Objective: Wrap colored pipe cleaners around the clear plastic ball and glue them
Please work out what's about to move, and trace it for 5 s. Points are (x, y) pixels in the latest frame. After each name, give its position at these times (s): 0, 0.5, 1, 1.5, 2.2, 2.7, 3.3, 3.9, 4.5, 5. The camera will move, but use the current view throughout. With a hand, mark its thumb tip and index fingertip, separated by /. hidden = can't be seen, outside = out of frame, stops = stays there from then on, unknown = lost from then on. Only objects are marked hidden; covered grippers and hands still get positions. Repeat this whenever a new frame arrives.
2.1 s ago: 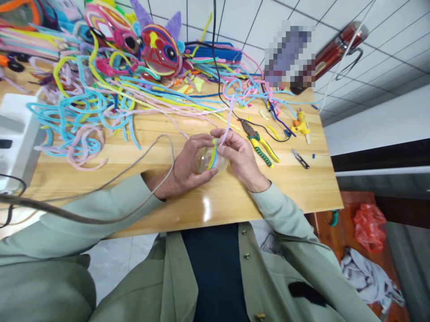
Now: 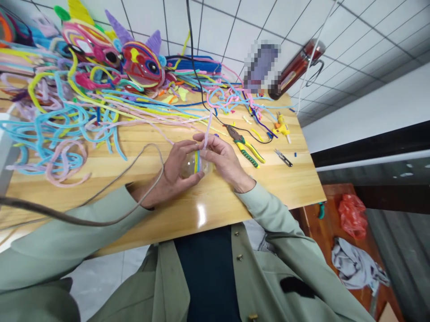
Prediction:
pale pink pipe cleaner: (206, 141) (207, 143) (206, 145) (206, 147) (204, 148) stops
left hand: (204, 173)/(203, 146) (203, 175)/(203, 148) (204, 175)/(202, 145) (204, 177)/(204, 150) (203, 174)/(202, 149) (200, 173)/(203, 150) (199, 171)/(201, 145) (206, 187)/(204, 143) (204, 183)/(206, 148) (203, 174)/(197, 150)

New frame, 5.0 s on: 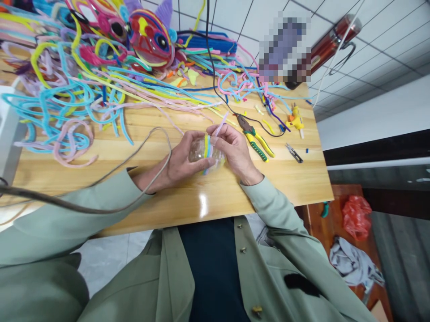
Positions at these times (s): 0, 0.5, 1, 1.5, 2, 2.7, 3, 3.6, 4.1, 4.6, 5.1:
left hand: (211, 164)/(206, 138) (211, 168)/(211, 130) (211, 168)/(213, 131) (211, 162)/(210, 137) (210, 163)/(211, 140) (210, 165)/(213, 139) (211, 164)/(212, 141) (209, 163)/(212, 142) (209, 164)/(211, 140) (210, 168)/(212, 143) (211, 166)/(210, 137)
right hand: (208, 138)/(212, 138) (207, 140)/(212, 138) (207, 141)/(212, 138) (206, 144)/(207, 137) (209, 138)/(210, 138) (209, 144)/(208, 141) (208, 155)/(210, 154) (207, 151)/(209, 153) (207, 149)/(210, 149) (208, 147)/(212, 142) (205, 147)/(212, 136)

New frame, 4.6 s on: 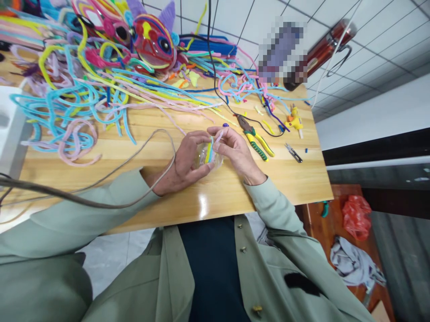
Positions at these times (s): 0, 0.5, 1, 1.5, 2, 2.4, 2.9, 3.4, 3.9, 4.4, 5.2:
clear plastic ball with colored bands: (208, 154) (207, 152) (208, 151) (210, 154) (210, 155) (210, 155) (208, 151) (206, 149) (206, 151) (197, 140) (197, 135)
pale pink pipe cleaner: (216, 144) (214, 144) (215, 143) (214, 146) (215, 150) (216, 150) (213, 147) (212, 145) (213, 149) (202, 136) (204, 129)
small black thread snips: (294, 153) (294, 153) (294, 153) (294, 153) (294, 153) (294, 153) (294, 153) (294, 153) (294, 153) (293, 151) (220, 135)
left hand: (212, 166)/(214, 141) (213, 164)/(211, 136) (214, 165)/(212, 138) (214, 163)/(213, 142) (214, 165)/(213, 144) (218, 170)/(215, 143) (216, 163)/(207, 135) (216, 162)/(205, 134) (214, 164)/(206, 134) (207, 161)/(194, 120) (210, 145)/(199, 119)
right hand: (210, 146)/(214, 141) (207, 146)/(214, 135) (208, 147)/(213, 138) (212, 143)/(214, 141) (212, 143)/(212, 131) (212, 144)/(213, 130) (210, 147)/(213, 128) (207, 152)/(210, 127) (228, 154)/(229, 144) (292, 154)/(293, 151) (220, 141)/(217, 137)

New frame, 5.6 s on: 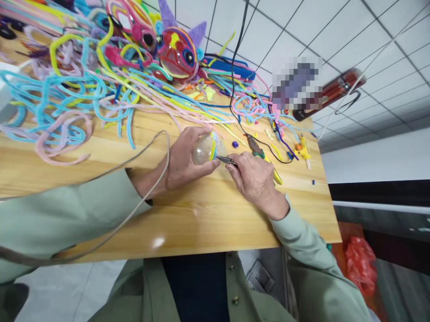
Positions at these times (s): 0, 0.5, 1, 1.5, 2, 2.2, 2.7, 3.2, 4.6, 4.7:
right hand: (227, 164)/(225, 159) (224, 165)/(223, 160) (225, 167)/(224, 161) (225, 168)/(224, 161) (225, 167)/(225, 162) (224, 166)/(224, 166) (223, 166)/(227, 173) (224, 167)/(227, 170) (224, 166)/(224, 171) (225, 166)/(224, 170)

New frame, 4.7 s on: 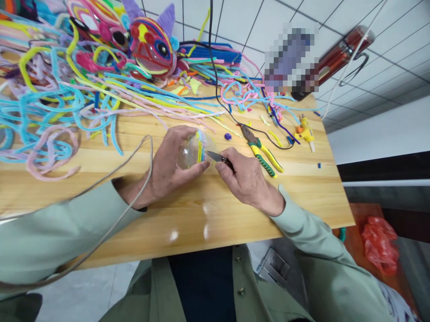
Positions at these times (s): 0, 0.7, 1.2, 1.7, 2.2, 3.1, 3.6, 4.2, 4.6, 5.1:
pale pink pipe cleaner: (204, 143) (204, 144) (201, 146) (202, 145) (204, 144) (205, 146) (205, 146) (208, 148) (209, 147) (214, 150)
small black thread snips: (220, 158) (219, 159) (236, 154) (231, 163) (241, 169) stops
left hand: (206, 163)/(198, 133) (207, 164)/(199, 134) (204, 164)/(194, 131) (205, 162)/(194, 131) (208, 166)/(195, 130) (205, 162)/(197, 134) (207, 164)/(200, 136) (205, 173)/(203, 132) (205, 174)/(204, 129) (208, 172)/(207, 134)
right hand: (214, 161)/(217, 165) (212, 161)/(216, 167) (227, 154)/(231, 160) (212, 161)/(217, 152) (200, 157)/(210, 136) (201, 156)/(209, 137) (202, 155)/(210, 138) (204, 142)/(210, 133) (203, 138)/(212, 133) (209, 149)/(216, 138)

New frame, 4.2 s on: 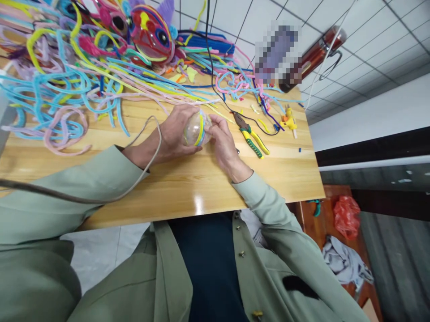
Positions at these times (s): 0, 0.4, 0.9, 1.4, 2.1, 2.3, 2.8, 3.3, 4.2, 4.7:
pale pink pipe cleaner: (205, 131) (206, 130) (211, 133) (210, 133) (207, 133) (207, 132) (205, 131) (204, 132) (197, 126) (186, 120)
left hand: (203, 152)/(201, 116) (203, 155)/(202, 114) (206, 150)/(204, 119) (204, 145)/(204, 121) (206, 150)/(202, 120) (207, 153)/(201, 120) (204, 153)/(196, 118) (204, 154)/(196, 119) (199, 149)/(190, 111) (185, 128)/(191, 111)
right hand: (202, 125)/(207, 118) (202, 121)/(208, 118) (206, 131)/(212, 123) (205, 136)/(212, 126) (202, 137)/(209, 124) (200, 136)/(209, 123) (198, 139)/(207, 124) (198, 138)/(207, 124) (198, 140)/(209, 121) (200, 139)/(210, 120)

